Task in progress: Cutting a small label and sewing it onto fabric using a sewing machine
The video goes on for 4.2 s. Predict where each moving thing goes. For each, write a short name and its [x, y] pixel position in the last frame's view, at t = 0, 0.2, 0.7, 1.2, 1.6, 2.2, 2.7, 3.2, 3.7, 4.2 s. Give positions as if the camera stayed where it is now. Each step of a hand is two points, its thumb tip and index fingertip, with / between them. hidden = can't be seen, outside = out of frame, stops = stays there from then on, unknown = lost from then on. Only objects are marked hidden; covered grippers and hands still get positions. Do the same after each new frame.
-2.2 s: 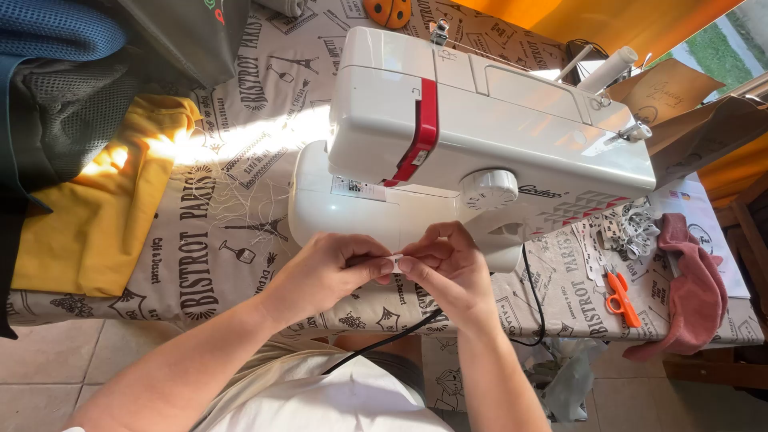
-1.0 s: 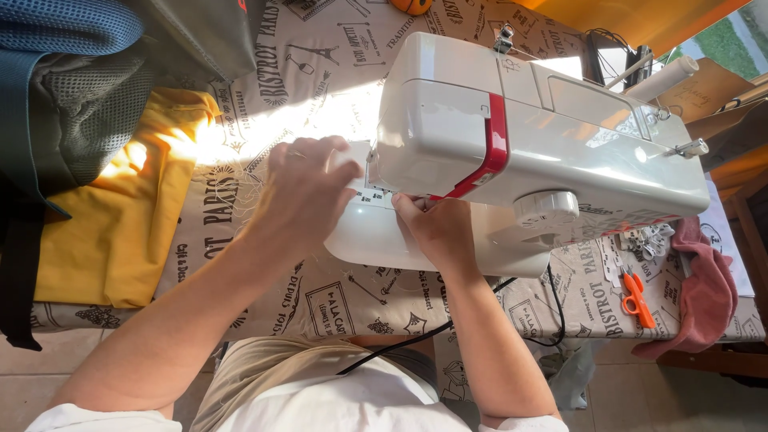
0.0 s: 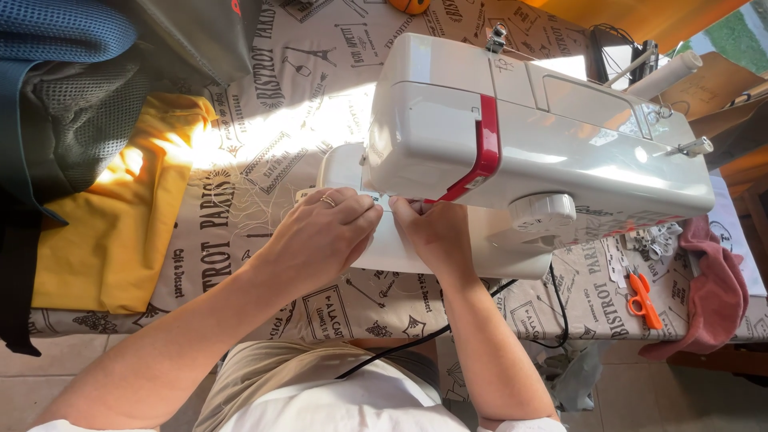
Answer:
white printed label strip: [378, 199] [378, 199] [378, 199] [307, 189] stops
right hand: [400, 202]/[407, 229] [402, 202]/[406, 228] [400, 201]/[405, 227] [430, 209]/[416, 224] [423, 173]/[422, 189] [575, 292]/[561, 271] [715, 194]/[687, 144] [665, 210]/[687, 171] [629, 247]/[625, 251] [523, 253]/[541, 244]

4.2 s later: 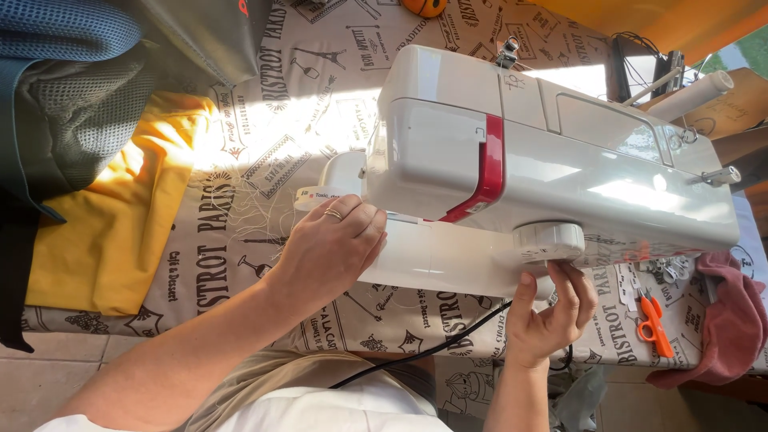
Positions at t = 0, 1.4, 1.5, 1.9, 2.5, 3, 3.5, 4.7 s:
left hand: [384, 235]/[383, 215] [384, 237]/[385, 217] [384, 233]/[383, 220] [385, 232]/[378, 223] [382, 234]/[373, 224] [383, 234]/[369, 223] [382, 236]/[369, 221] [353, 211]/[363, 178]
right hand: [532, 274]/[553, 267] [473, 273]/[479, 263] [412, 256]/[419, 232] [390, 245]/[399, 217] [501, 269]/[505, 276] [536, 279]/[532, 269] [519, 289]/[529, 274] [553, 346]/[552, 325]

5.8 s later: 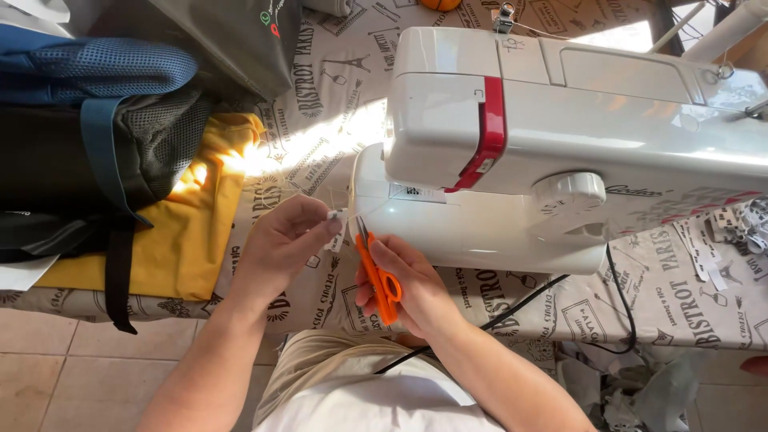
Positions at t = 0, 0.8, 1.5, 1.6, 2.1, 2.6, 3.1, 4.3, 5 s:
white printed label strip: [337, 226] [347, 239] [343, 248] [342, 248] [360, 265] [380, 283] [401, 263] [419, 294] [405, 278]
orange thread snips: [378, 277] [379, 286] [377, 290] [377, 290] [403, 278] [419, 280] [438, 306] [470, 278] [447, 285]
left hand: [336, 226]/[332, 222] [344, 232]/[337, 235] [341, 239]/[334, 240] [341, 240]/[334, 241] unknown
right hand: [376, 243]/[356, 255] [369, 255]/[356, 265] [365, 255]/[349, 263] [367, 254]/[350, 261] [383, 292]/[387, 253] [397, 290]/[401, 254] [434, 288]/[422, 274] [445, 268]/[465, 256] [409, 282]/[436, 270]

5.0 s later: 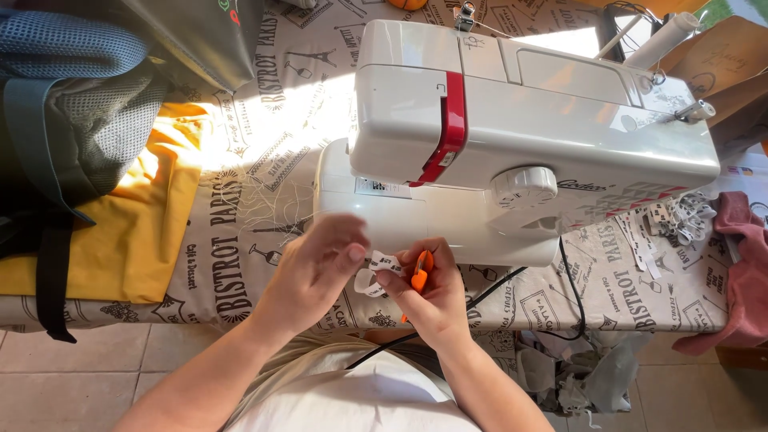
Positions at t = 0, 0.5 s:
left hand: [362, 257]/[366, 232] [370, 254]/[376, 261]
right hand: [381, 276]/[407, 264] [400, 276]/[418, 244]

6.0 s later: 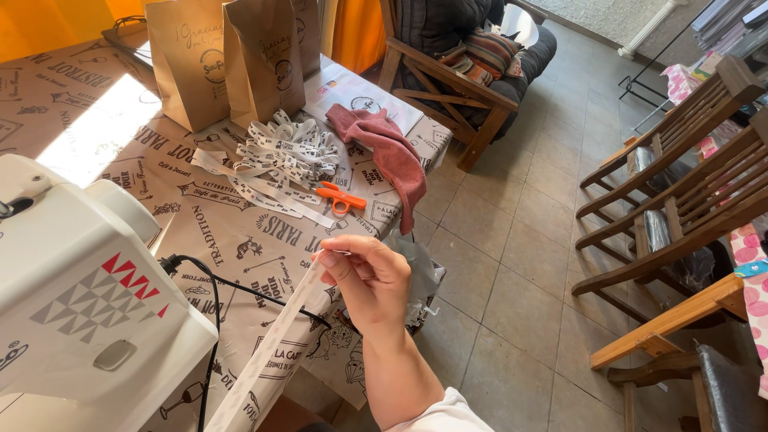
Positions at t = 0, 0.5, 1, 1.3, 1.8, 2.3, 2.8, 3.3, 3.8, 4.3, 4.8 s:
white printed label strip: [271, 342] [239, 376] outside outside outside outside outside outside outside outside outside
right hand: [323, 255]/[326, 246] [265, 291]/[261, 281] [247, 297]/[230, 285] [189, 381]/[176, 365] outside outside outside outside outside outside outside

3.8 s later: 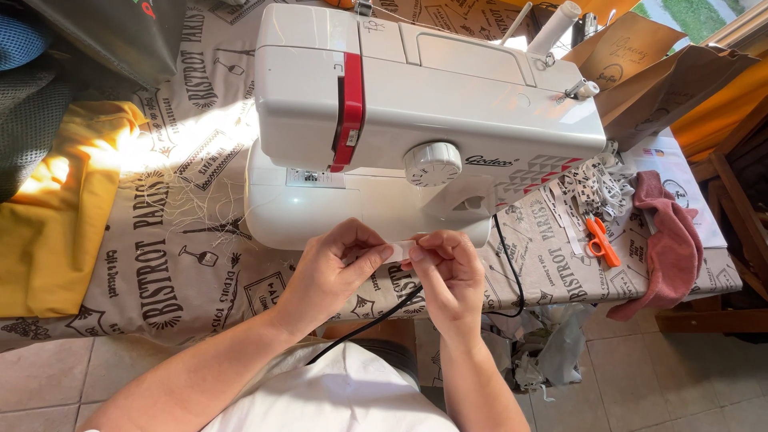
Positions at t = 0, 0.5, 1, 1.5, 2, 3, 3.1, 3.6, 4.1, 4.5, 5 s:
white printed label strip: [400, 252] [399, 250] [396, 250] [393, 257] [394, 255] [399, 253] [399, 253] [396, 253] [394, 251] [365, 241] [313, 213]
left hand: [389, 251]/[385, 250] [386, 248]/[392, 247] [386, 252]/[389, 252] [387, 256]/[389, 257] [390, 259]/[391, 257] [397, 258]/[396, 259] [396, 252]/[394, 262] [394, 257]/[397, 256] [385, 255]/[390, 255] [357, 243]/[360, 245] [272, 205]/[288, 205]
right hand: [415, 252]/[425, 246] [405, 250]/[433, 245] [417, 246]/[436, 241] [402, 256]/[428, 233] [403, 250]/[429, 239] [408, 251]/[433, 242] [405, 251]/[434, 244] [403, 251]/[434, 248] [412, 247]/[435, 235] [368, 242]/[399, 234] [344, 209]/[370, 207]

